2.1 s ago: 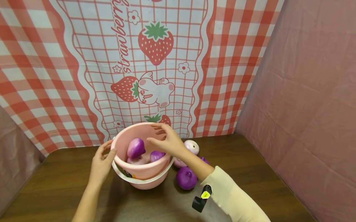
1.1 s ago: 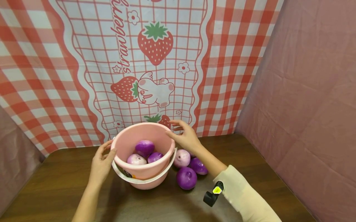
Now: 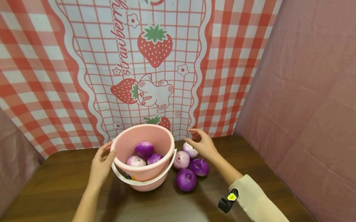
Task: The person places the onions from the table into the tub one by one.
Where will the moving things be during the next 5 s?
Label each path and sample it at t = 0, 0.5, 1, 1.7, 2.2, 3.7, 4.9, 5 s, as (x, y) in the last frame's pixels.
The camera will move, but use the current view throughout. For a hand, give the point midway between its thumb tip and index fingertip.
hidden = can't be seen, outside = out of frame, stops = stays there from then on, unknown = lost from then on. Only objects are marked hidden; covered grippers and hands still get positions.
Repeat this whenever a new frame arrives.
purple onion: (199, 167) (199, 167) (199, 167) (199, 167) (198, 167) (202, 159) (199, 149) (199, 149)
right hand: (190, 134) (197, 142) (202, 150) (202, 158) (201, 160) (204, 154) (204, 144) (204, 144)

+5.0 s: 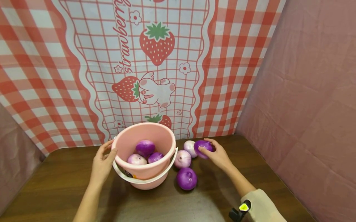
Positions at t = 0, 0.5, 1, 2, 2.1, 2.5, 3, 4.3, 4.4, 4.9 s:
purple onion: (204, 149) (202, 146) (199, 142) (186, 133) (185, 133) (180, 131) (173, 130) (155, 132) (154, 133) (149, 135)
right hand: (205, 143) (204, 140) (200, 136) (187, 128) (186, 127) (181, 125) (174, 124) (156, 127) (155, 128) (150, 129)

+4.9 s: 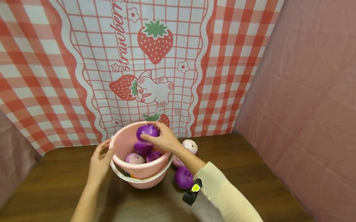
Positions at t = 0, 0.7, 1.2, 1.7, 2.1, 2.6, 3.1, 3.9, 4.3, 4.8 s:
purple onion: (147, 134) (145, 151) (154, 157) stops
right hand: (148, 129) (146, 129) (150, 128) (160, 125) (168, 125) (177, 131) (182, 140) (185, 157) (185, 164) (186, 169)

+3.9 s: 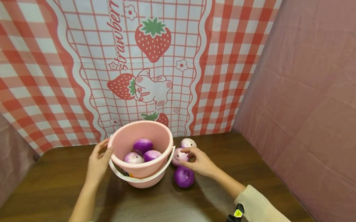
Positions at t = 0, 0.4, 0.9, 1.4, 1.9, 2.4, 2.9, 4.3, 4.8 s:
purple onion: (184, 176) (184, 176) (184, 176) (183, 175) (184, 175) (186, 171) (189, 163) (188, 143) (184, 137)
right hand: (184, 156) (184, 163) (185, 168) (184, 171) (183, 172) (186, 168) (189, 160) (189, 139) (186, 133)

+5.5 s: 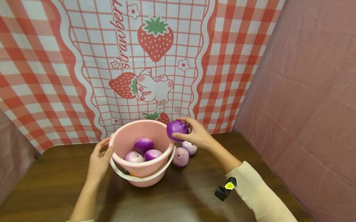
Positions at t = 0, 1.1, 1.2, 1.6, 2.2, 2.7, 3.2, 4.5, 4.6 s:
purple onion: (177, 131) (160, 127) (158, 127) (152, 128) (146, 129) (144, 129) (145, 130) (132, 157) (132, 157)
right hand: (178, 127) (162, 123) (160, 123) (154, 124) (147, 124) (145, 124) (146, 126) (155, 120) (156, 120)

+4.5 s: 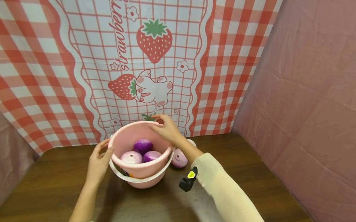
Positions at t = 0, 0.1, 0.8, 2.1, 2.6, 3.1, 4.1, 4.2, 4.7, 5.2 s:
pale pink onion: (179, 158) (179, 158) (179, 158) (179, 158) (179, 158) (179, 158) (179, 156) (180, 156) (183, 154) (186, 149)
right hand: (154, 121) (156, 121) (168, 122) (182, 139) (184, 145) (184, 149) (180, 153) (181, 153) (185, 150) (188, 146)

